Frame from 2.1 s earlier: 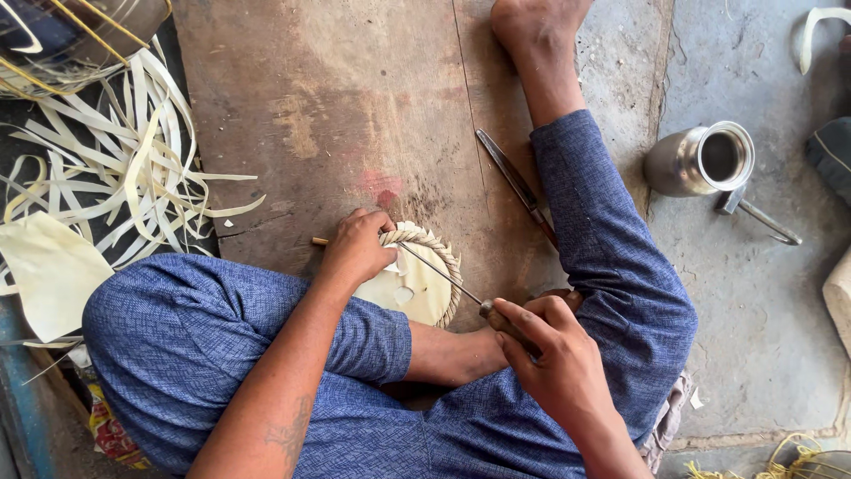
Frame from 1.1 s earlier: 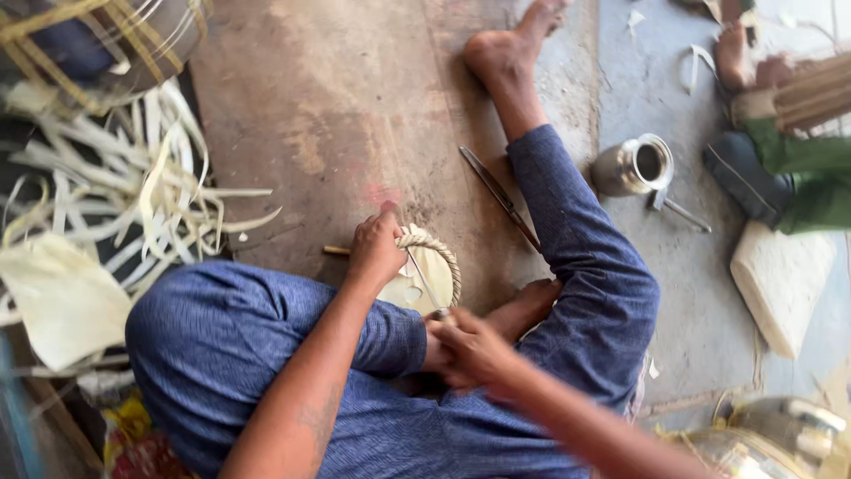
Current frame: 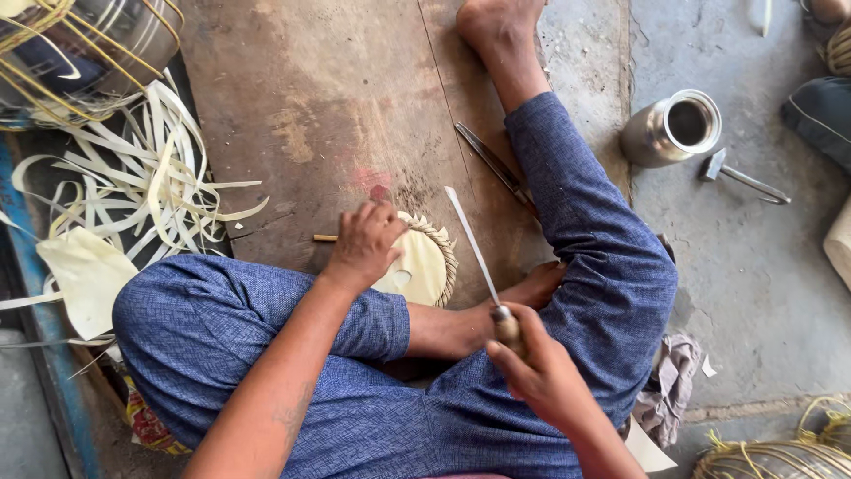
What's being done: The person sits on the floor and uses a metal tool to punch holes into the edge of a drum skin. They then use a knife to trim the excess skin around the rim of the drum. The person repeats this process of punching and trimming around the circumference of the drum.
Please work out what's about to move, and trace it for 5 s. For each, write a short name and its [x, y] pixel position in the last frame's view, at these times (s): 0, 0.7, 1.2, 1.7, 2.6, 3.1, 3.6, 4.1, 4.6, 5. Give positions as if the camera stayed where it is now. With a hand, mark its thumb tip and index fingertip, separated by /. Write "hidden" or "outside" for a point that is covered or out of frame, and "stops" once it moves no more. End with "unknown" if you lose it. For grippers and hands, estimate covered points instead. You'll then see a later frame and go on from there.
metal awl with wooden handle: [496, 301] [462, 297] [460, 288] [460, 245] [401, 243] [422, 248] [417, 301] [426, 371] [469, 227] [461, 223]
round drum skin with braided rim: [408, 267] [408, 265] [408, 265] [420, 268] [412, 269] [416, 268] [410, 264] [412, 261] [399, 266] [391, 265]
left hand: [398, 247]/[398, 228] [392, 228]/[391, 223] [391, 225]/[391, 222] [390, 224]/[384, 223] [380, 228]/[380, 228] [379, 220]/[377, 220] [402, 217]/[400, 219] [398, 202]/[394, 210] [388, 209]/[382, 214] [360, 211]/[353, 216]
right hand: [491, 346]/[497, 313] [475, 325]/[477, 289] [475, 312]/[473, 279] [481, 261]/[474, 251] [413, 254]/[415, 254] [435, 266]/[427, 251] [400, 352]/[402, 304] [422, 385]/[410, 348] [459, 260]/[450, 239] [457, 253]/[453, 238]

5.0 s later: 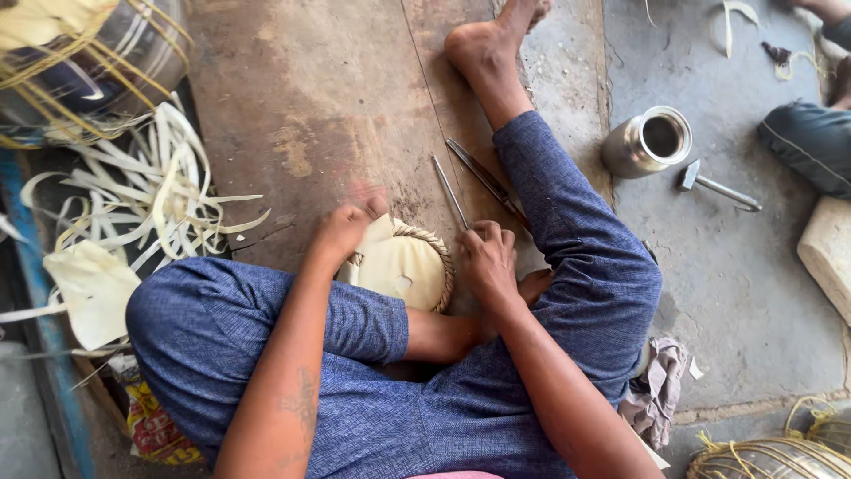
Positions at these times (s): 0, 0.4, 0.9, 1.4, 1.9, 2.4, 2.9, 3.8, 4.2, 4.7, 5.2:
long knife with thin brown handle: [491, 186] [491, 186] [491, 186] [491, 186] [491, 186] [491, 186] [491, 186] [435, 266] [434, 275] [426, 264] [484, 187]
left hand: [374, 216]/[367, 222] [388, 238]/[379, 222] [364, 223]/[362, 220] [342, 224]/[343, 223] [366, 228]/[378, 219] [378, 225]/[384, 218] [392, 231]/[388, 216] [387, 228]/[380, 221] [387, 227]/[378, 223] [386, 222]/[375, 222] [354, 215]/[339, 201]
right hand: [464, 253]/[461, 239] [439, 267]/[449, 236] [401, 239]/[396, 221] [410, 239]/[410, 229] [414, 239]/[414, 229] [410, 234]/[410, 224] [453, 198]/[451, 184] [452, 285]/[448, 259] [444, 295]/[434, 261] [434, 281]/[424, 251] [481, 201]/[485, 174]

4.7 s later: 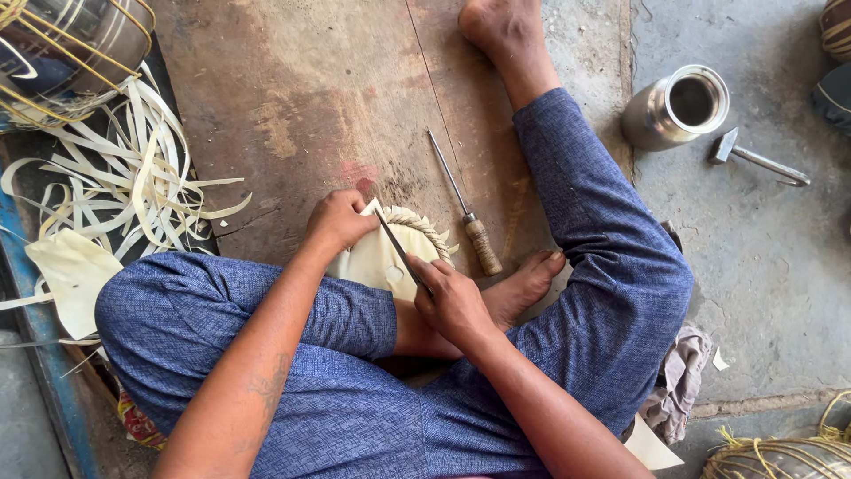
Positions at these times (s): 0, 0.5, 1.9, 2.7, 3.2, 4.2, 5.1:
metal awl with wooden handle: [467, 210] [467, 210] [481, 183] [752, 97] [532, 242] [451, 262] [444, 269]
long knife with thin brown handle: [412, 269] [479, 179] [514, 174] stops
round drum skin with braided rim: [387, 258] [394, 261] [404, 250] [400, 247] [406, 256] [420, 257] [412, 246]
left hand: [373, 220]/[362, 220] [340, 212]/[324, 197] [395, 224]/[382, 220] [389, 205]/[387, 209] [395, 226]/[384, 205] [404, 229]/[393, 207] [406, 223]/[391, 204]
right hand: [422, 288]/[410, 256] [476, 195]/[479, 165] [493, 208]/[508, 186] [760, 102]/[773, 97] [566, 272]/[565, 249] [470, 280]/[472, 258] [432, 263]/[431, 244]

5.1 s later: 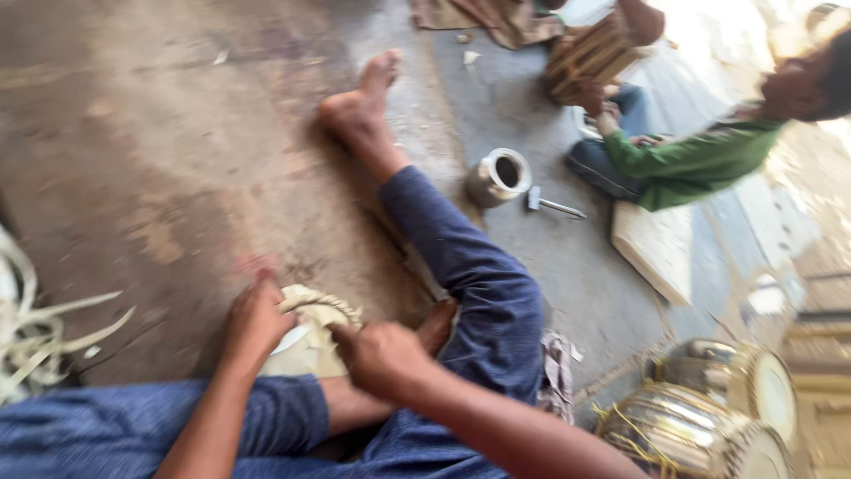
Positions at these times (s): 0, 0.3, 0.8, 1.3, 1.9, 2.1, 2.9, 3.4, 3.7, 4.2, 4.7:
metal awl with wooden handle: [356, 351] [352, 355] [411, 355] [366, 362] [371, 357] [366, 351] [341, 312] [355, 376] [355, 371] [398, 318] [364, 292]
round drum skin with braided rim: [308, 339] [318, 342] [309, 348] [306, 347] [308, 346] [308, 347] [316, 350] [321, 337] [321, 348] [313, 356] [309, 354]
left hand: [299, 318]/[280, 303] [299, 319]/[283, 305] [289, 341]/[281, 295] [286, 335]/[281, 333] [281, 317]/[276, 314] [281, 316]/[277, 313] [282, 318]/[276, 317] [289, 296]/[286, 300] [301, 305]/[295, 308] [295, 300]/[285, 311] [274, 295]/[273, 299]
right hand: [342, 349]/[336, 331] [379, 388]/[362, 345] [414, 401]/[415, 350] [384, 392]/[375, 349] [397, 381]/[385, 345] [391, 374]/[378, 341] [362, 316]/[364, 317] [333, 336]/[325, 323] [389, 421]/[381, 391] [398, 357]/[401, 313] [368, 322]/[369, 287]

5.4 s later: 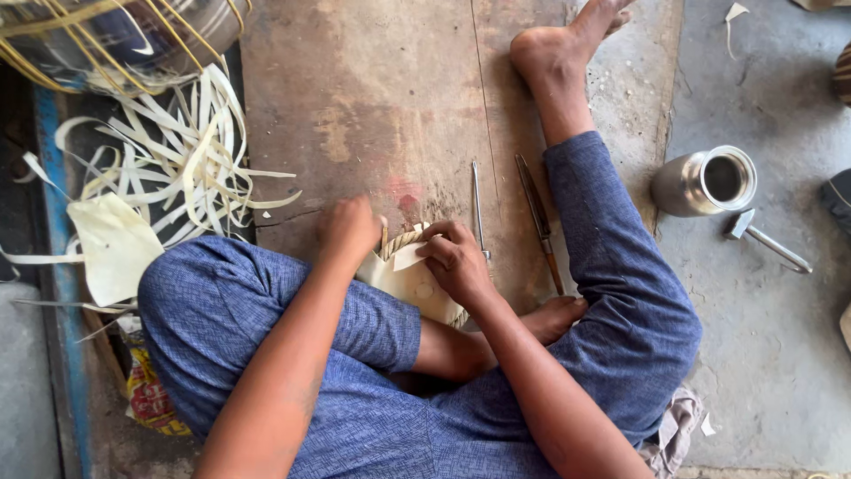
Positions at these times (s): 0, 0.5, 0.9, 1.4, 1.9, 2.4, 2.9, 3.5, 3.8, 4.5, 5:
long knife with thin brown handle: [540, 222] [540, 222] [540, 222] [540, 222] [540, 222] [529, 219] [452, 295] [428, 250] [474, 202] [521, 228] [515, 210]
round drum skin with braided rim: [411, 275] [413, 273] [411, 269] [412, 273] [427, 276] [429, 277] [428, 276] [419, 268] [432, 273] stops
left hand: [374, 217]/[367, 215] [369, 184]/[361, 180] [396, 223]/[397, 212] [403, 240]/[403, 235] [407, 242]/[400, 232] [406, 236]/[399, 225] [405, 234]/[394, 227] [397, 218]/[390, 221] [386, 203]/[374, 201] [422, 250]/[405, 237] [420, 246]/[407, 231]
right hand: [424, 259]/[423, 252] [423, 259]/[428, 251] [425, 257]/[428, 249] [419, 245]/[422, 237] [501, 214]/[490, 205] [524, 233]/[531, 220] [465, 312]/[453, 280] [439, 280]/[430, 245] [476, 222]/[478, 206] [429, 218]/[434, 226] [509, 223]/[522, 215]

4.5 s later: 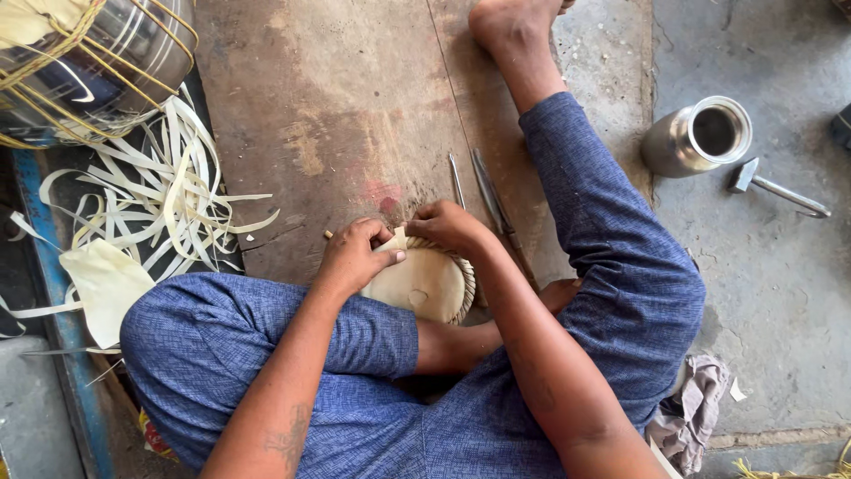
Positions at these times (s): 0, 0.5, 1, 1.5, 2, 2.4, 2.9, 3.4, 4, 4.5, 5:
metal awl with wooden handle: [459, 190] [459, 190] [491, 221] [801, 162] [829, 162] [481, 292] [435, 283] [419, 249] [469, 265] [491, 351] [504, 304]
long knife with thin brown handle: [501, 221] [493, 202] [510, 216] stops
round drum skin with braided rim: [418, 279] [415, 281] [415, 272] [419, 281] [423, 267] [427, 274] [429, 278] [435, 271] [437, 265] [436, 266] [428, 268]
left hand: [400, 257]/[383, 245] [400, 252]/[385, 238] [397, 248]/[388, 242] [389, 231]/[386, 233] [407, 241]/[394, 226] [414, 251]/[399, 231] [417, 252]/[401, 236] [417, 248]/[406, 225] [430, 247]/[410, 228] [423, 246]/[407, 203] [420, 242]/[417, 236]
right hand: [405, 223]/[414, 230] [489, 216]/[501, 206] [507, 253]/[515, 240] [780, 179]/[797, 182] [847, 200]/outside [528, 324]/[526, 288] [487, 309]/[482, 277] [478, 260]/[470, 244] [450, 288]/[450, 266] [524, 390]/[530, 347] [511, 347]/[523, 300]

